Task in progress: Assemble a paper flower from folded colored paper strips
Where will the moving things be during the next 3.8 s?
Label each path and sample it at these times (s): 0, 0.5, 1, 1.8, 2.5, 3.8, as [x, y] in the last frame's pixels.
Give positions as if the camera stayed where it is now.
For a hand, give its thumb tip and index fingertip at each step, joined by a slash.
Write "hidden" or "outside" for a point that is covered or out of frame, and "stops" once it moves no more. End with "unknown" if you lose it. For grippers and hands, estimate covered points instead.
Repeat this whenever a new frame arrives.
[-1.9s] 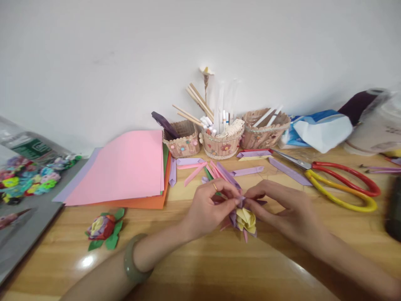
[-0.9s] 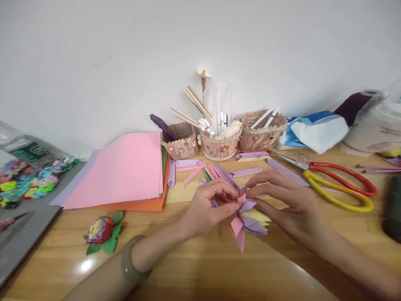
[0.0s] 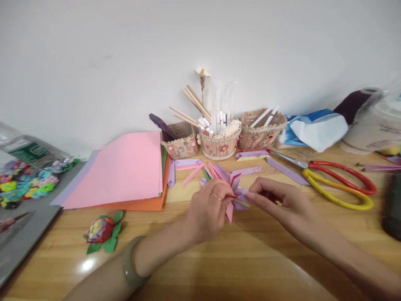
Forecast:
pink, purple and yellow paper flower: [236, 196] [232, 192] [231, 191] [242, 207] stops
left hand: [230, 196]/[235, 199] [221, 186]/[223, 188] unknown
right hand: [245, 193]/[250, 208] [242, 191]/[253, 207] [244, 191]/[255, 207] [244, 194]/[240, 192] [245, 201]/[247, 197] [249, 207]/[249, 208]

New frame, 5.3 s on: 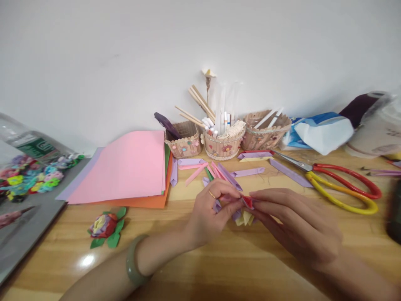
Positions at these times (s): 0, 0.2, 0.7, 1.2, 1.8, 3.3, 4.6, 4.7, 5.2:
pink, purple and yellow paper flower: [244, 211] [244, 211] [244, 218] [247, 228] [243, 217] [239, 211] [241, 202] [243, 207] [244, 207]
left hand: [242, 203]/[240, 201] [242, 203]/[242, 202] [245, 209]/[243, 211] [249, 209]/[239, 202] [241, 202]/[239, 201] [239, 193]/[232, 196] [232, 182]/[224, 186] [236, 187]/[229, 190] [240, 197]/[243, 192]
right hand: [254, 207]/[252, 208] [253, 204]/[253, 210] [250, 211]/[255, 215] [244, 209]/[248, 210] [247, 202]/[249, 208] [254, 210]/[244, 207] [255, 185]/[247, 181] [249, 191]/[245, 190] [251, 201]/[246, 195]

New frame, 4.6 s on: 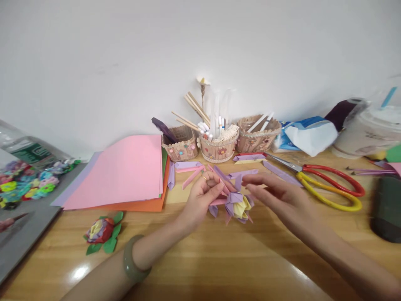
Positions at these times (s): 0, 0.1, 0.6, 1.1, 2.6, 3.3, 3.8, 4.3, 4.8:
pink, purple and yellow paper flower: [236, 201] [237, 206] [238, 206] [240, 198] [243, 191] [235, 209] stops
left hand: [227, 183]/[220, 187] [230, 188]/[224, 191] [234, 197]/[237, 193] [233, 199]/[244, 188] [231, 201]/[245, 182] [233, 197]/[230, 196] [234, 198]/[229, 192] stops
right hand: [248, 185]/[241, 182] [242, 191]/[239, 190] [244, 201]/[239, 195] [248, 197]/[244, 190] [249, 187]/[244, 182] [237, 198]/[242, 202] [239, 197]/[239, 199] stops

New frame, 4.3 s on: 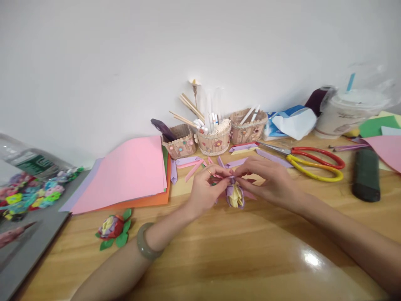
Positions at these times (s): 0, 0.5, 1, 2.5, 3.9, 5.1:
pink, purple and yellow paper flower: [234, 191] [235, 191] [235, 192] [225, 186] [237, 185] [236, 182]
left hand: [233, 180]/[229, 177] [233, 180]/[228, 177] [233, 178]/[230, 180] [225, 163]/[222, 172] [237, 179]/[234, 173] [233, 181]/[237, 178]
right hand: [238, 177]/[234, 179] [237, 177]/[236, 180] [236, 178]/[239, 183] [246, 187]/[232, 185] [240, 171]/[242, 177] [245, 182]/[242, 185]

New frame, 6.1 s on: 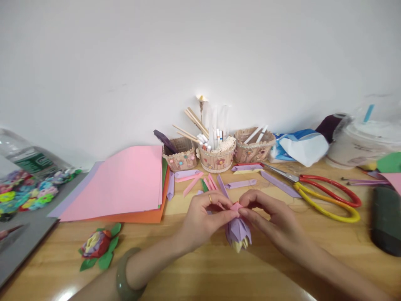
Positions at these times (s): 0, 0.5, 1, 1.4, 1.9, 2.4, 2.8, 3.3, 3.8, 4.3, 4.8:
pink, purple and yellow paper flower: [237, 228] [240, 231] [235, 222] [236, 223] [237, 223] [236, 220] [229, 198] [227, 204] [222, 203] [224, 201] [236, 218]
left hand: [240, 210]/[237, 213] [239, 210]/[239, 213] [233, 204]/[235, 207] [234, 205]/[234, 207] [240, 208]/[229, 209] [231, 200]/[233, 198] [232, 202]/[231, 204] [222, 196]/[222, 201] [217, 191]/[216, 197] [215, 189]/[213, 196] [230, 197]/[227, 197]
right hand: [239, 207]/[242, 215] [243, 210]/[242, 216] [237, 207]/[236, 209] [236, 206]/[236, 207] [237, 206]/[238, 212] [246, 207]/[241, 212] [245, 204]/[244, 212] [233, 209]/[245, 226] [227, 216]/[242, 229] [231, 211]/[243, 229] [242, 199]/[235, 197]

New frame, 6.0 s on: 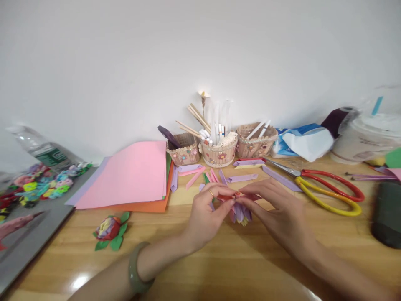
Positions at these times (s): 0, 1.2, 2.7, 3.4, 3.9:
pink, purple and yellow paper flower: [240, 210] [249, 228] [251, 239] [248, 235] [249, 232]
left hand: [233, 199]/[237, 196] [251, 217]/[241, 211] [248, 217]/[236, 214] [240, 215]/[242, 218] [246, 218]/[237, 217]
right hand: [240, 197]/[240, 194] [248, 207]/[250, 211] [242, 209]/[247, 220] [246, 214]/[244, 215] [244, 214]/[245, 215]

